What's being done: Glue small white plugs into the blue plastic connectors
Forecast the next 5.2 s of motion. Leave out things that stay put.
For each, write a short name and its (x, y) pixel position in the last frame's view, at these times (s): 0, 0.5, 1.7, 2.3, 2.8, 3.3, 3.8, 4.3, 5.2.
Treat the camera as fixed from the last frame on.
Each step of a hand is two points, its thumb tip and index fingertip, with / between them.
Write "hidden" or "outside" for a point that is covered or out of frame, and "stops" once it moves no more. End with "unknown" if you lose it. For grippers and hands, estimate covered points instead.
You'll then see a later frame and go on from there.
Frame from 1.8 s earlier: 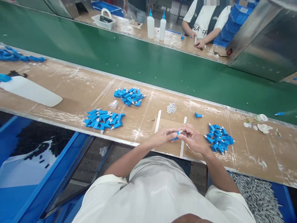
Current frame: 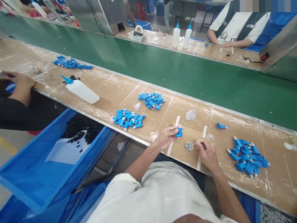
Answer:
blue plastic connector: (179, 132) (186, 141) (187, 143) (174, 134) (171, 130) (171, 129) (167, 130) (168, 130) (169, 128)
left hand: (180, 129)/(182, 128) (187, 138)/(190, 140) (189, 140)/(190, 144) (176, 132)/(178, 130) (171, 127)/(173, 127) (171, 126)/(174, 126) (168, 129)/(169, 126) stops
right hand: (196, 140)/(196, 145) (207, 139)/(205, 140) (202, 142)/(199, 142) (194, 142)/(192, 143) unknown

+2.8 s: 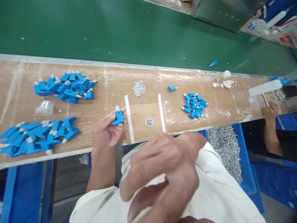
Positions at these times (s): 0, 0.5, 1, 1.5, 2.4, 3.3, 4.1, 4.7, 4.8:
blue plastic connector: (118, 117) (119, 116) (118, 118) (119, 116) (119, 114) (122, 110) (124, 111) stops
left hand: (116, 114)/(118, 112) (117, 112)/(121, 109) (118, 116)/(117, 112) (118, 116)/(118, 112) (118, 114)/(119, 110) (120, 107)/(124, 104) (120, 110)/(127, 105) stops

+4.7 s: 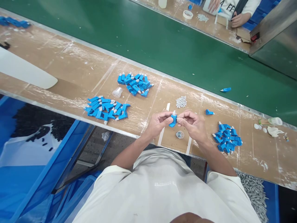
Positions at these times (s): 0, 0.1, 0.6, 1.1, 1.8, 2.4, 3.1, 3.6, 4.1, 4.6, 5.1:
blue plastic connector: (173, 120) (173, 121) (174, 121) (175, 123) (174, 124) (138, 84) hidden hidden hidden hidden hidden
blue plastic connector: (226, 90) (226, 90) (226, 90) (226, 90) (226, 90) (226, 90) (200, 77) (180, 116) (178, 127) (177, 125) (183, 132)
thin wooden glue stick: hidden hidden hidden hidden hidden hidden hidden hidden (183, 135) (185, 134) (190, 131)
left hand: (175, 120)/(176, 116) (174, 120)/(176, 116) (175, 120)/(176, 116) (177, 122)/(179, 120) (176, 124)/(178, 122) (145, 87)/(143, 85) (170, 108)/(170, 105) (175, 111)/(176, 110) (172, 121)/(170, 121) (174, 122)/(174, 118) (178, 125)/(176, 125)
right hand: (176, 120)/(177, 119) (176, 120)/(178, 119) (176, 120)/(177, 120) (178, 123)/(181, 121) (177, 122)/(180, 123) (193, 111)/(194, 110) (196, 77)/(198, 82) (190, 121)/(194, 107) (180, 133)/(180, 133) (182, 133)/(181, 135) (196, 129)/(194, 130)

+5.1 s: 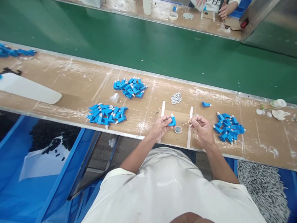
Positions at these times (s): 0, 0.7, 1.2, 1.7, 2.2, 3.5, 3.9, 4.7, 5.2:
blue plastic connector: (173, 121) (176, 125) (176, 125) (174, 125) (165, 119) (164, 121) (172, 120) stops
thin wooden glue stick: (187, 123) (185, 122) (185, 122) (184, 123) (181, 126) hidden hidden hidden hidden
small white plug: hidden hidden hidden hidden hidden (183, 100) (184, 115) (184, 117) (185, 114)
left hand: (173, 119)/(173, 119) (177, 123)/(178, 125) (177, 123)/(178, 124) (174, 122)/(175, 122) (166, 118)/(167, 119) (167, 118)/(167, 118) (173, 117)/(174, 115) stops
right hand: (191, 120)/(191, 122) (190, 119)/(189, 119) (189, 121)/(187, 122) (189, 123)/(187, 123) (182, 125)/(179, 124) (185, 101)/(184, 103) (186, 115)/(184, 113) (184, 116)/(183, 114) (186, 113)/(184, 113)

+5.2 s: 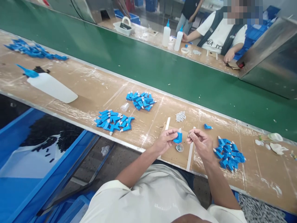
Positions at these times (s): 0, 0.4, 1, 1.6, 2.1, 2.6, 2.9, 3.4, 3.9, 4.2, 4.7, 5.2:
blue plastic connector: (208, 127) (208, 127) (208, 127) (208, 127) (208, 127) (208, 127) (208, 127) (208, 127) (208, 127) (208, 127) (204, 135) (176, 141)
small white plug: (189, 134) (190, 133) (192, 133) (184, 136) (183, 136) (184, 137) (184, 139) hidden hidden hidden hidden hidden
left hand: (179, 134)/(179, 134) (180, 134)/(181, 134) (180, 134)/(180, 134) (179, 136)/(179, 134) (179, 136)/(180, 134) (180, 138)/(180, 136) (181, 140)/(180, 138) (178, 133)/(174, 131) (134, 91)/(135, 95) (158, 135)/(157, 131) (186, 148)/(188, 149) (177, 137)/(177, 137)
right hand: (190, 133)/(187, 133) (192, 131)/(189, 132) (196, 132)/(193, 133) (186, 136)/(184, 138) (184, 136)/(183, 138) (184, 137)/(185, 138) (185, 139)/(186, 141) (189, 138)/(188, 139) (202, 146)/(202, 148) (214, 142)/(212, 141) (202, 137)/(198, 132) (197, 149)/(197, 142)

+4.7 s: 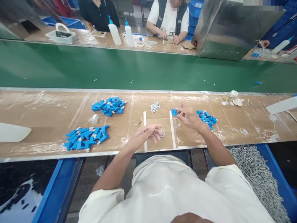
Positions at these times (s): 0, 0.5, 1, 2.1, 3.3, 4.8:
blue plastic connector: (174, 112) (148, 126) (145, 126) stops
left hand: (156, 127)/(163, 128) (149, 122)/(152, 123) (145, 122)/(147, 123) (145, 122)/(148, 123) (144, 123)/(146, 123) (142, 124)/(145, 123)
right hand: (175, 115)/(171, 112) (173, 126)/(172, 121) (160, 129)/(162, 129) (157, 127)/(159, 128) (160, 129)/(161, 132) (158, 128)/(159, 128)

